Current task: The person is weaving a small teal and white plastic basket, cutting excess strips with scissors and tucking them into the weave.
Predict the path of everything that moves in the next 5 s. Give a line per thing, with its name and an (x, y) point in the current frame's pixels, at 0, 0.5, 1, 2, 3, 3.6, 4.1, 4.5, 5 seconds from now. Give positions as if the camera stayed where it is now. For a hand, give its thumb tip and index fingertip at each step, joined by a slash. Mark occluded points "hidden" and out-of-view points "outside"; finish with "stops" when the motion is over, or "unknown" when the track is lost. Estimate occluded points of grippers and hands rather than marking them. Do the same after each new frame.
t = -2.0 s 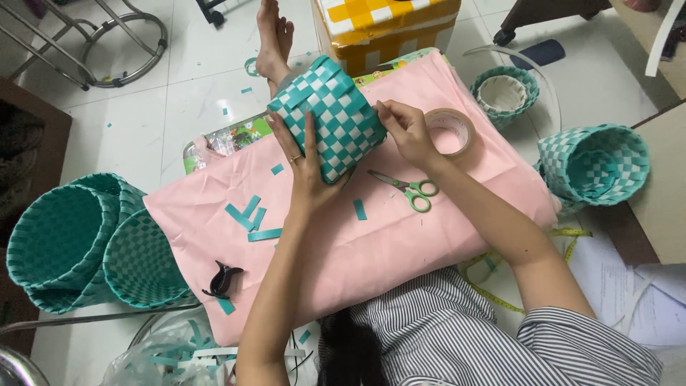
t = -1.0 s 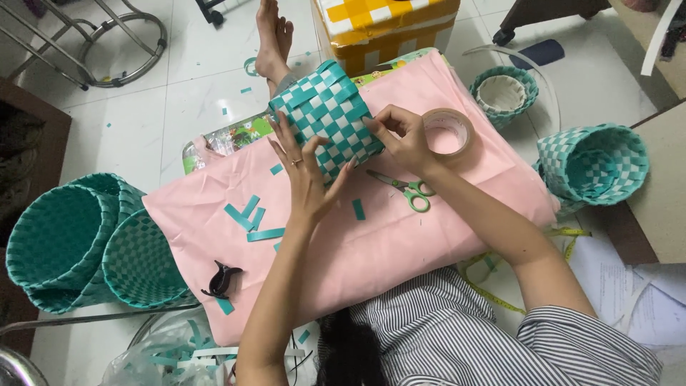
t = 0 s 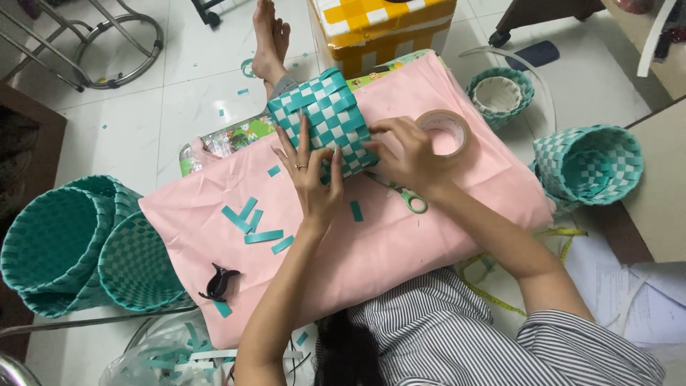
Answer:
small teal and white checkered woven basket: (323, 121) (321, 123) (327, 148) (352, 171) (389, 173) (380, 185) (377, 194) stops
green-handled scissors: (403, 193) (409, 193) (427, 196) (376, 236) (475, 161) (447, 139) (432, 132) (460, 144) (418, 163)
left hand: (340, 147)/(339, 155) (332, 146)/(332, 154) (315, 159)/(309, 162) (342, 182)/(344, 192) (396, 198)/(403, 153) (409, 203)/(399, 160) (405, 189)/(404, 151) (379, 162)/(384, 162) (378, 160)/(389, 159)
right hand: (371, 138)/(370, 128) (423, 207)/(420, 183) (455, 201)/(440, 179) (384, 252)/(364, 235) (440, 168)/(454, 135) (404, 143)/(422, 128) (395, 147)/(409, 125) (473, 147)/(463, 126) (435, 143)/(437, 143)

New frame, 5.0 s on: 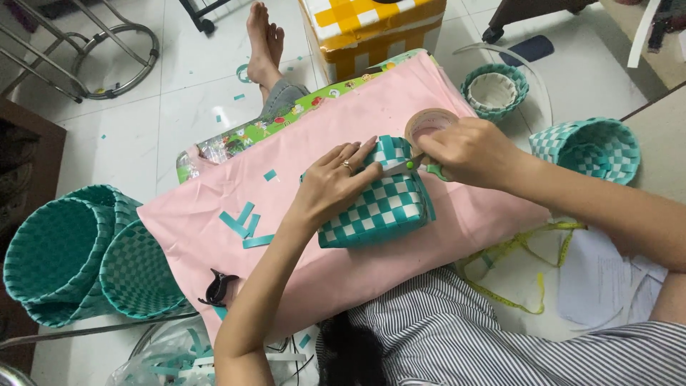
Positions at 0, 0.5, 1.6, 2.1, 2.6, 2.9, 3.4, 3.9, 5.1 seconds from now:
small teal and white checkered woven basket: (372, 194) (373, 195) (369, 194) (371, 194) (374, 196) (381, 196) (373, 197) (347, 176) (350, 187)
green-handled scissors: (412, 165) (401, 166) (398, 167) (399, 168) (400, 166) (422, 137) (409, 130) (402, 117) (392, 126)
left hand: (371, 163)/(382, 162) (368, 162)/(381, 164) (365, 160)/(376, 161) (373, 162)/(380, 165) (378, 165)/(379, 162) (346, 149)/(351, 148) (311, 138)/(312, 142) (344, 193)/(318, 134) (353, 183)/(331, 143)
right hand: (428, 145)/(431, 145) (411, 144)/(410, 147) (417, 146)/(407, 146) (418, 147)/(412, 150) (417, 147)/(410, 143) (409, 150)/(409, 119) (387, 154)/(391, 127) (371, 137)/(381, 115) (364, 143)/(371, 122)

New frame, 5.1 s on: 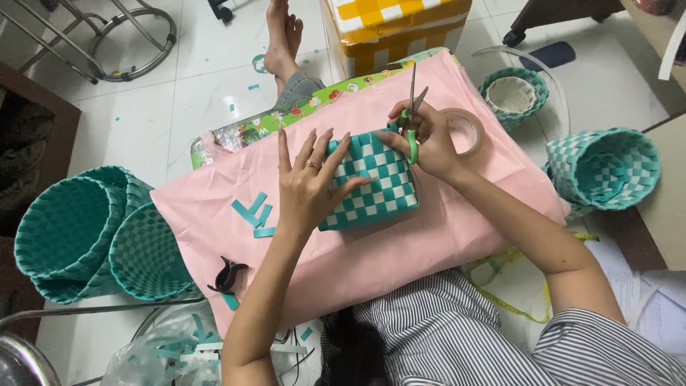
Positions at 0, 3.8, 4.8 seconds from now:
green-handled scissors: (411, 120) (456, 189) (456, 189)
left hand: (370, 176)/(350, 134) (345, 164)/(349, 136) (344, 170)/(339, 133)
right hand: (383, 136)/(392, 115) (580, 339)/(531, 289) (359, 155)/(362, 158)

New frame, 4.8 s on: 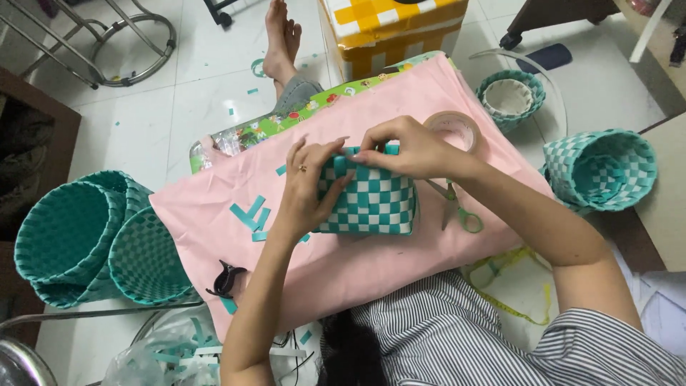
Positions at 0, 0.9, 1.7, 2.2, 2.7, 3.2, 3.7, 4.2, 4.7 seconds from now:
small teal and white checkered woven basket: (364, 192) (366, 189) (374, 187) (356, 177) (354, 182) (353, 185) (352, 188) (346, 193) (342, 193)
left hand: (346, 174)/(341, 137) (362, 178)/(367, 173) (378, 210)/(309, 176) (400, 224)/(320, 178) (396, 224)/(321, 180) (386, 222)/(323, 146) (388, 222)/(320, 160) (386, 223)/(314, 167) (384, 225)/(312, 174)
right hand: (361, 158)/(364, 161) (369, 160)/(375, 147) (379, 187)/(378, 180) (367, 180)/(375, 177) (364, 182)/(373, 181) (356, 190)/(364, 189) (356, 196)/(365, 194) (352, 201)/(355, 198) (352, 199)/(356, 197)

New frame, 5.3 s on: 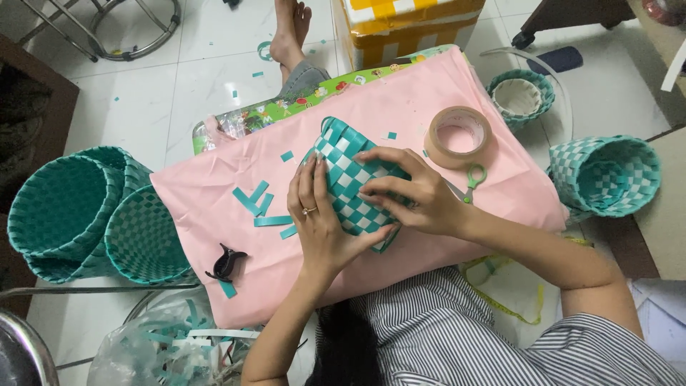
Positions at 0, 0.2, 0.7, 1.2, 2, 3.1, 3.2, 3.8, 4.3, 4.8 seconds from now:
left hand: (396, 221)/(327, 161) (401, 234)/(329, 162) (383, 213)/(336, 158) (387, 215)/(340, 160) (398, 218)/(348, 154) (400, 212)/(349, 153) (398, 212)/(349, 154) (394, 207)/(346, 151) (397, 204)/(344, 149) (389, 207)/(334, 151)
right hand: (369, 192)/(361, 190) (370, 202)/(365, 187) (362, 196)/(351, 187) (359, 215)/(359, 189) (382, 200)/(375, 190) (379, 187)/(398, 191) (375, 194)/(394, 198) (372, 192)/(396, 193) (374, 198)/(389, 192) (362, 188)/(362, 178)

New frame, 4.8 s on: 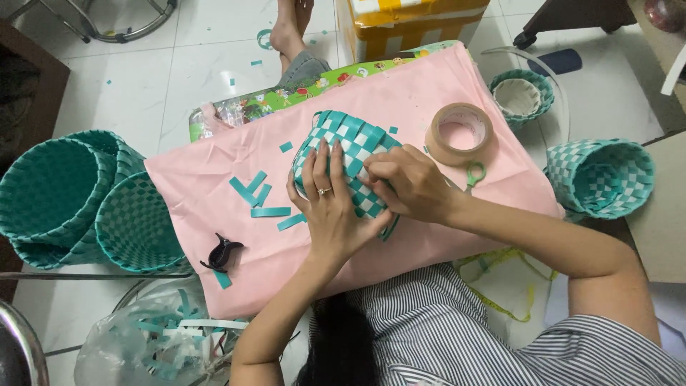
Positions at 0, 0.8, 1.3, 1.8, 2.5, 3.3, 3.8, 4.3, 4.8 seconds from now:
left hand: (391, 202)/(339, 142) (391, 210)/(340, 155) (392, 207)/(342, 155) (394, 207)/(342, 163) (393, 206)/(342, 164) (395, 212)/(342, 160) (390, 210)/(350, 163) (395, 211)/(346, 164) (399, 215)/(348, 166)
right hand: (366, 181)/(367, 171) (359, 190)/(350, 181) (369, 186)/(364, 189) (371, 192)/(368, 198) (369, 196)/(368, 189) (372, 190)/(364, 186) (367, 194)/(367, 193) (369, 191)/(365, 185) (400, 170)/(396, 178)

